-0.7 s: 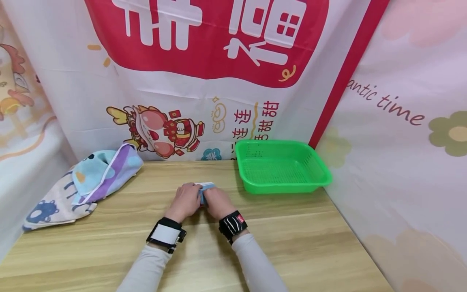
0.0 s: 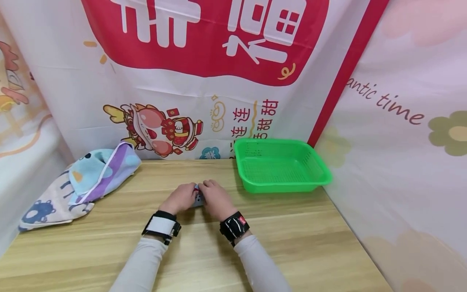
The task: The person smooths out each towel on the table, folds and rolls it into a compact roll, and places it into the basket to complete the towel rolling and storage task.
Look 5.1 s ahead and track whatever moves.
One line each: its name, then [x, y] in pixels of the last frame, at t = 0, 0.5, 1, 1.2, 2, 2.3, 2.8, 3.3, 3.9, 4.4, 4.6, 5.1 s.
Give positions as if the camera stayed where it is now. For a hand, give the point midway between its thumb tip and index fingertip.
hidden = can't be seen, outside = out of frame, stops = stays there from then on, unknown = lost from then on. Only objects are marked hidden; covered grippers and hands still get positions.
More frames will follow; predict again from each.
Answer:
blue towel with white trim: [198, 195] [191, 190] [190, 184] [191, 183] [241, 151] [254, 152] [252, 153] [249, 156] stops
left hand: [195, 191] [181, 185] [175, 191] [173, 192] [172, 193] [170, 193] [165, 191] [164, 192] [163, 192] [138, 185] [118, 182] [96, 190]
right hand: [199, 192] [198, 193] [197, 193] [197, 192] [242, 155] [254, 157] [253, 158] [248, 160] [244, 161] [241, 154] [239, 160] [226, 174]

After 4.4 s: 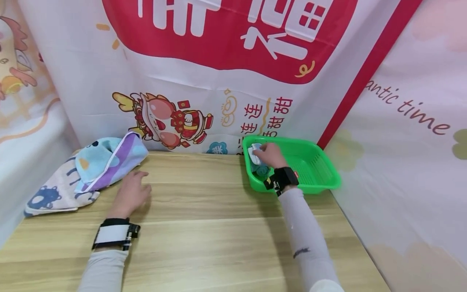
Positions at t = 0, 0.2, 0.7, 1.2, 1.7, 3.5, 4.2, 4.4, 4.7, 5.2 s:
colorful polka-dot towel: [109, 161] [109, 161] [114, 159] [116, 162] [127, 155] [189, 190] [187, 197] [186, 207] stops
left hand: [146, 179] [125, 174] [102, 181] [103, 190] [117, 166] [160, 196] [151, 211] [150, 210] [146, 209] [143, 212]
right hand: [252, 152] [250, 158] [236, 173] [231, 176] [227, 179] [247, 169] [244, 170] [236, 182] [245, 210] [239, 215]

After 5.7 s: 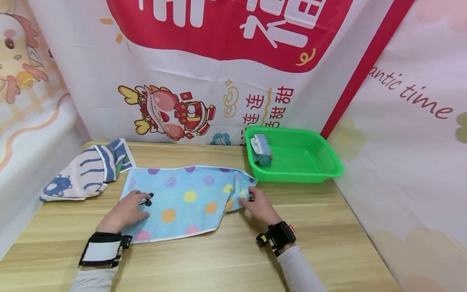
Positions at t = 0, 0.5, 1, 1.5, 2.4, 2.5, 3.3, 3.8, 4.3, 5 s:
colorful polka-dot towel: [189, 200] [201, 205] [202, 210] [202, 212] [202, 216] [202, 217] [203, 219] [204, 211] [203, 197] [205, 207]
left hand: [147, 206] [150, 207] [151, 208] [152, 210] [145, 177] [145, 177] [147, 174] [140, 169] [135, 161] [135, 198]
right hand: [239, 200] [264, 199] [267, 199] [253, 195] [246, 188] [248, 190] [253, 197] [259, 177] [262, 164] [264, 202]

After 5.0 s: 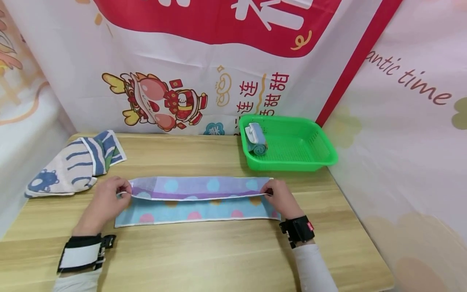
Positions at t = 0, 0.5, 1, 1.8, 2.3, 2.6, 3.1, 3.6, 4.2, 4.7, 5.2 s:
colorful polka-dot towel: [198, 200] [199, 202] [200, 202] [201, 202] [208, 194] [211, 193] [215, 191] [215, 191] [217, 191] [232, 190] [236, 190]
left hand: [126, 193] [127, 216] [133, 216] [149, 196] [159, 189] [164, 188] [172, 184] [176, 192] [176, 192] [174, 192] [188, 194]
right hand: [259, 193] [262, 209] [265, 215] [252, 194] [256, 192] [260, 191] [274, 186] [279, 193] [282, 186] [294, 181] [289, 164]

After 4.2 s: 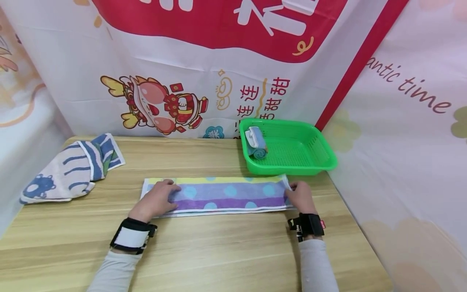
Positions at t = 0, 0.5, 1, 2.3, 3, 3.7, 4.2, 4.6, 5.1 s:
colorful polka-dot towel: [217, 195] [233, 195] [237, 195] [221, 193] [207, 192] [201, 195] stops
left hand: [177, 197] [175, 197] [189, 199] [183, 191] [178, 186] [163, 182] [189, 202] [193, 194] [197, 189]
right hand: [282, 190] [295, 185] [291, 169] [182, 185] [227, 185] [220, 193] [218, 195] [215, 204] [214, 205]

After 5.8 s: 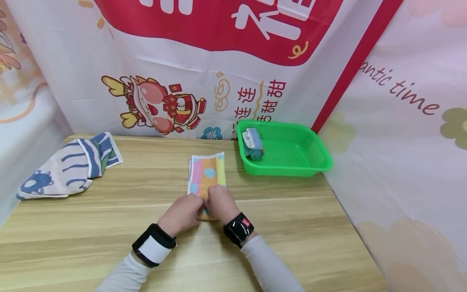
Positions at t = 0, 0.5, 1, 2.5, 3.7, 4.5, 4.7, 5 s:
colorful polka-dot towel: [207, 182] [206, 179] [207, 176] [205, 179] [210, 185] [204, 184] [204, 190] [206, 193]
left hand: [196, 214] [194, 207] [199, 197] [202, 189] [200, 190] [200, 181] [198, 189] [198, 196]
right hand: [206, 201] [205, 210] [207, 198] [204, 187] stops

